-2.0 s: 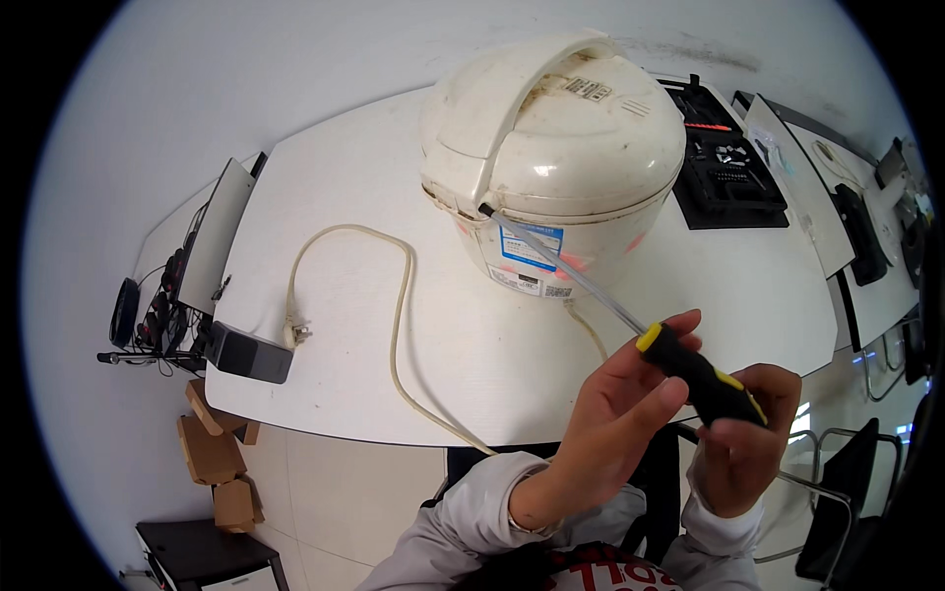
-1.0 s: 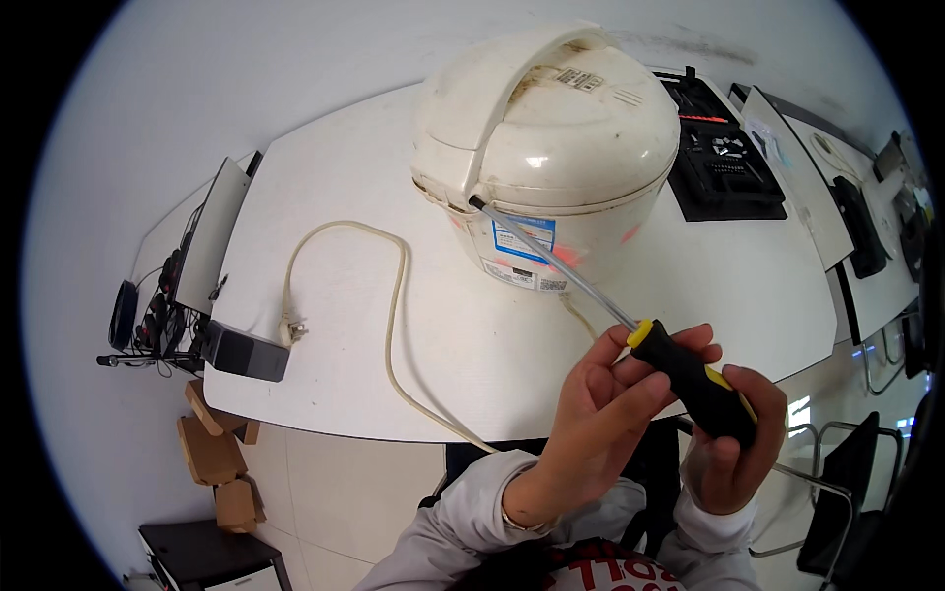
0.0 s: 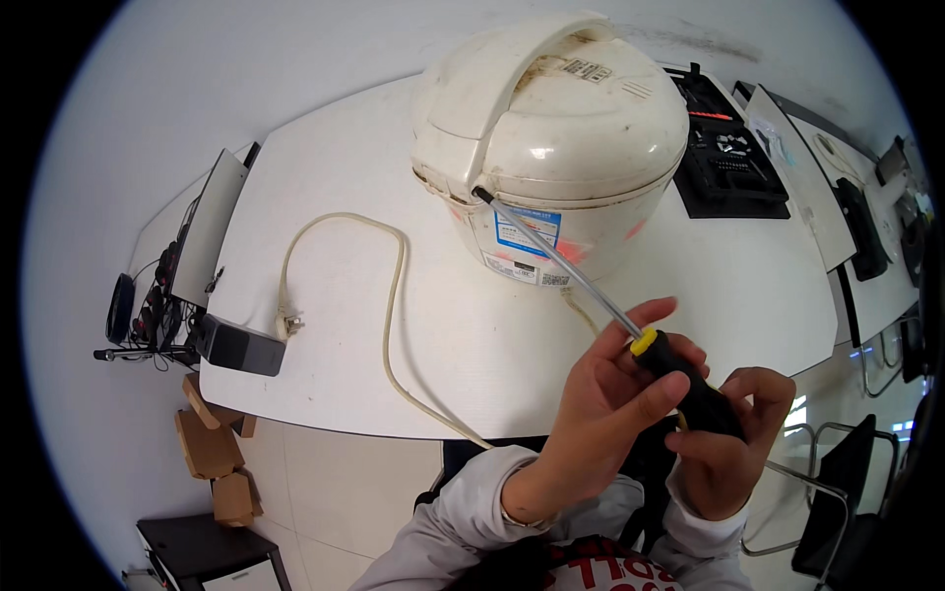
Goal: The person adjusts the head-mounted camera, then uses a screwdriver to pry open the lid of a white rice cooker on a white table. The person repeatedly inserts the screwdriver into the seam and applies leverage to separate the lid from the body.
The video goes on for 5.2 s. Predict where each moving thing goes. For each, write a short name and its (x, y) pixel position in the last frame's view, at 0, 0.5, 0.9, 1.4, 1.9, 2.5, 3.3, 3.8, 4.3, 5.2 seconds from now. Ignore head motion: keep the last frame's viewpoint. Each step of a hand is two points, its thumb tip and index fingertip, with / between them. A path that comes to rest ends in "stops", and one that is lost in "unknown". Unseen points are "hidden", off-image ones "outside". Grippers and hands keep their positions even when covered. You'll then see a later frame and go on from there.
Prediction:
black and yellow screwdriver: (644, 341) (641, 341) (629, 347) (628, 355) (627, 360) (643, 334) (645, 325) (648, 319) (643, 325) (655, 323)
left hand: (675, 382)/(672, 308) (669, 383)/(659, 326) (650, 392)/(648, 322) (453, 299)/(432, 261) (481, 217)/(448, 149) (476, 218)/(449, 151) (480, 218)/(449, 151) (489, 211)/(452, 150) (494, 217)/(447, 146) (520, 304)/(466, 249)
right hand: (665, 433)/(694, 422) (672, 427)/(683, 425) (651, 451)/(691, 416) (668, 496)/(711, 401) (651, 472)/(711, 432) (701, 441)/(737, 381) (704, 414)/(738, 365) (733, 426)/(757, 331) (680, 403)/(717, 350) (698, 411)/(706, 417)

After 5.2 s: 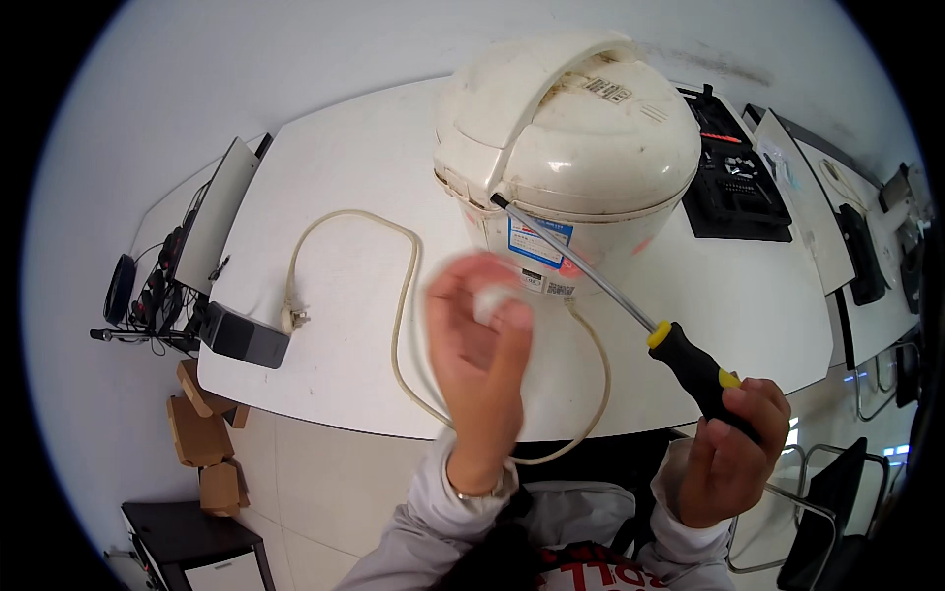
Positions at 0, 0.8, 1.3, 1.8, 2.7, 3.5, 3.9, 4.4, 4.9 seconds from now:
black and yellow screwdriver: (660, 335) (657, 334) (660, 331) (644, 337) (652, 339) (646, 345) (636, 352) stops
left hand: (535, 311)/(485, 255) (669, 384)/(690, 329) (684, 380)/(686, 318) (663, 382)/(654, 313) (670, 382)/(669, 304) (657, 377)/(646, 323) (632, 389)/(639, 331) (666, 424)/(668, 370) (682, 420)/(682, 359)
right hand: (696, 421)/(704, 426) (709, 413)/(720, 413) (713, 424)/(739, 392) (736, 427)/(714, 382) (687, 420)/(709, 409) (671, 427)/(678, 432) (722, 472)/(720, 402) (653, 474)/(699, 439) (679, 465)/(725, 442)

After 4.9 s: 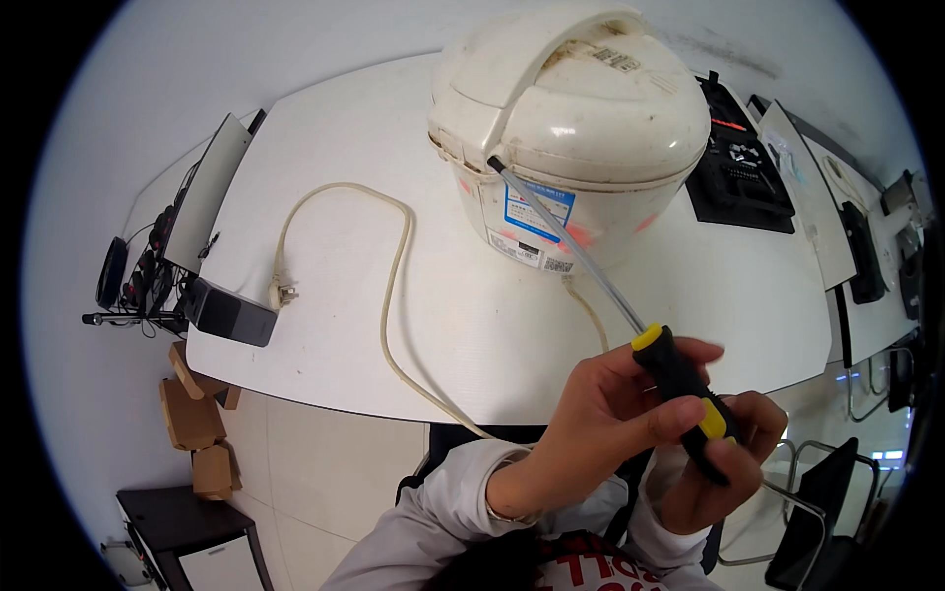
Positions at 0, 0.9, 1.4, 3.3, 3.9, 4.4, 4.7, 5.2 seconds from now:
black and yellow screwdriver: (647, 337) (652, 328) (663, 322) (658, 324) (662, 323) (652, 328) (658, 322) (645, 336)
left hand: (692, 409)/(690, 343) (677, 393)/(675, 312) (678, 382)/(666, 303) (674, 373)/(661, 299) (678, 378)/(674, 316) (675, 383)/(667, 317) (671, 373)/(667, 304) (667, 377)/(660, 292)
right hand: (684, 456)/(734, 434) (714, 439)/(723, 400) (746, 460)/(762, 376) (733, 449)/(741, 379) (727, 445)/(767, 386) (689, 428)/(716, 412) (723, 436)/(739, 390) (716, 479)/(761, 408)

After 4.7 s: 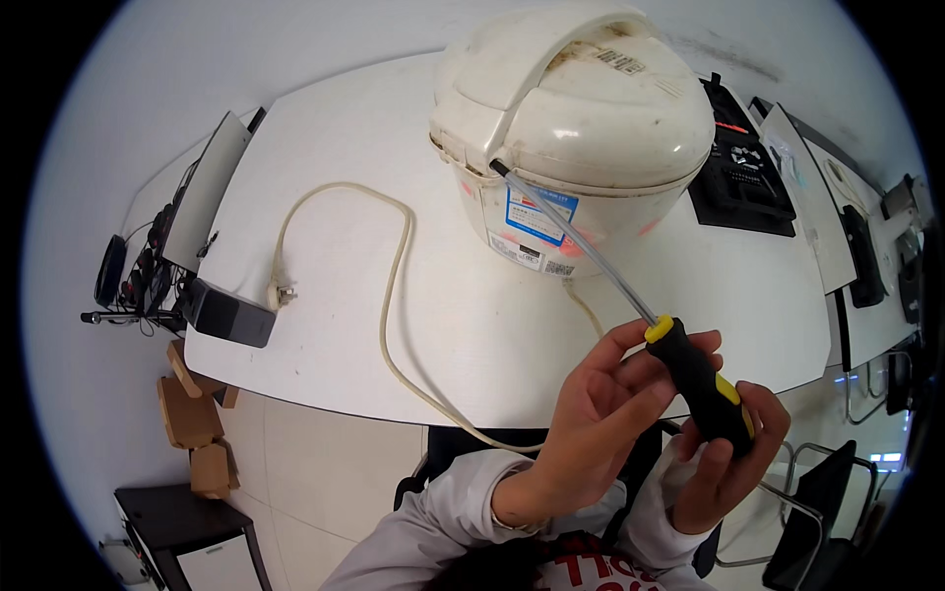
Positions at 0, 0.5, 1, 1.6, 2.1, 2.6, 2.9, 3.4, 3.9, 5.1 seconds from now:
black and yellow screwdriver: (659, 328) (646, 343) (629, 348) (639, 339) (646, 333) (646, 333) (627, 348) (634, 344) (642, 348) (639, 352)
left hand: (672, 381)/(667, 310) (667, 385)/(661, 298) (668, 408)/(665, 323) (668, 388)/(654, 295) (656, 377)/(666, 298) (654, 380)/(677, 297) (652, 400)/(653, 299) (662, 398)/(640, 292) (667, 417)/(660, 316) (608, 396)/(632, 281)
right hand: (722, 444)/(739, 396) (714, 487)/(761, 416) (677, 461)/(708, 456) (672, 448)/(740, 410) (719, 447)/(738, 392) (704, 448)/(747, 397) (655, 457)/(690, 471) (703, 488)/(742, 412) (670, 507)/(694, 522) (668, 489)/(739, 473)

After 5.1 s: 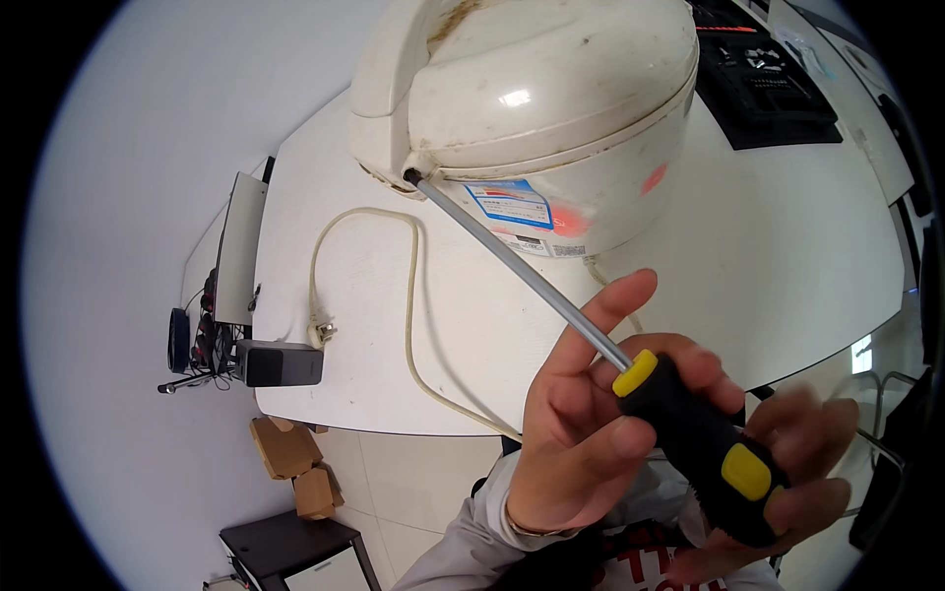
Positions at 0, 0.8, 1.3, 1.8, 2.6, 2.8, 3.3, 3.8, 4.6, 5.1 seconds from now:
black and yellow screwdriver: (635, 372) (643, 342) (654, 339) (646, 351) (643, 338) (641, 341) (648, 344) (651, 344) (615, 375) (604, 375)
left hand: (583, 442)/(626, 270) (667, 410)/(661, 297) (642, 426)/(667, 288) (667, 428)/(649, 274) (658, 378)/(645, 276) (511, 333)/(453, 294) (430, 195)/(366, 162) (432, 193)/(366, 161) (423, 200)/(360, 168) (425, 197)/(370, 159)
right hand: (682, 532)/(765, 527) (787, 473)/(781, 357) (743, 483)/(798, 442) (711, 540)/(809, 459) (758, 481)/(838, 377) (733, 469)/(852, 398) (715, 475)/(810, 413) (720, 461)/(818, 416) (673, 548)/(817, 566) (745, 511)/(838, 392)

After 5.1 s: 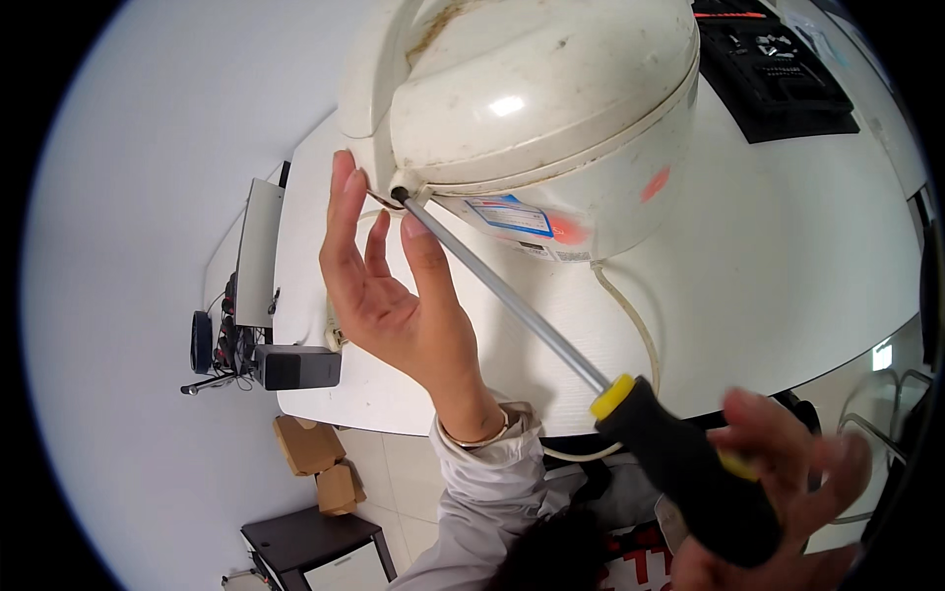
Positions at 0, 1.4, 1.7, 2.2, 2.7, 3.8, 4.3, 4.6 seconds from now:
black and yellow screwdriver: (613, 396) (743, 307) (743, 301) (742, 294) (751, 289) (735, 312) (719, 323) (728, 311)
left hand: (425, 202)/(364, 165) (766, 453)/(799, 352) (737, 464)/(774, 339) (768, 441)/(773, 323) (772, 441)/(792, 360) (734, 449)/(776, 365) (723, 464)/(761, 338) (714, 437)/(750, 335)
right hand: (746, 550)/(858, 428) (768, 457)/(801, 447) (803, 525)/(825, 383) (783, 500)/(852, 396) (789, 478)/(816, 453) (772, 533)/(847, 360) (765, 463)/(748, 477) (790, 518)/(833, 369)

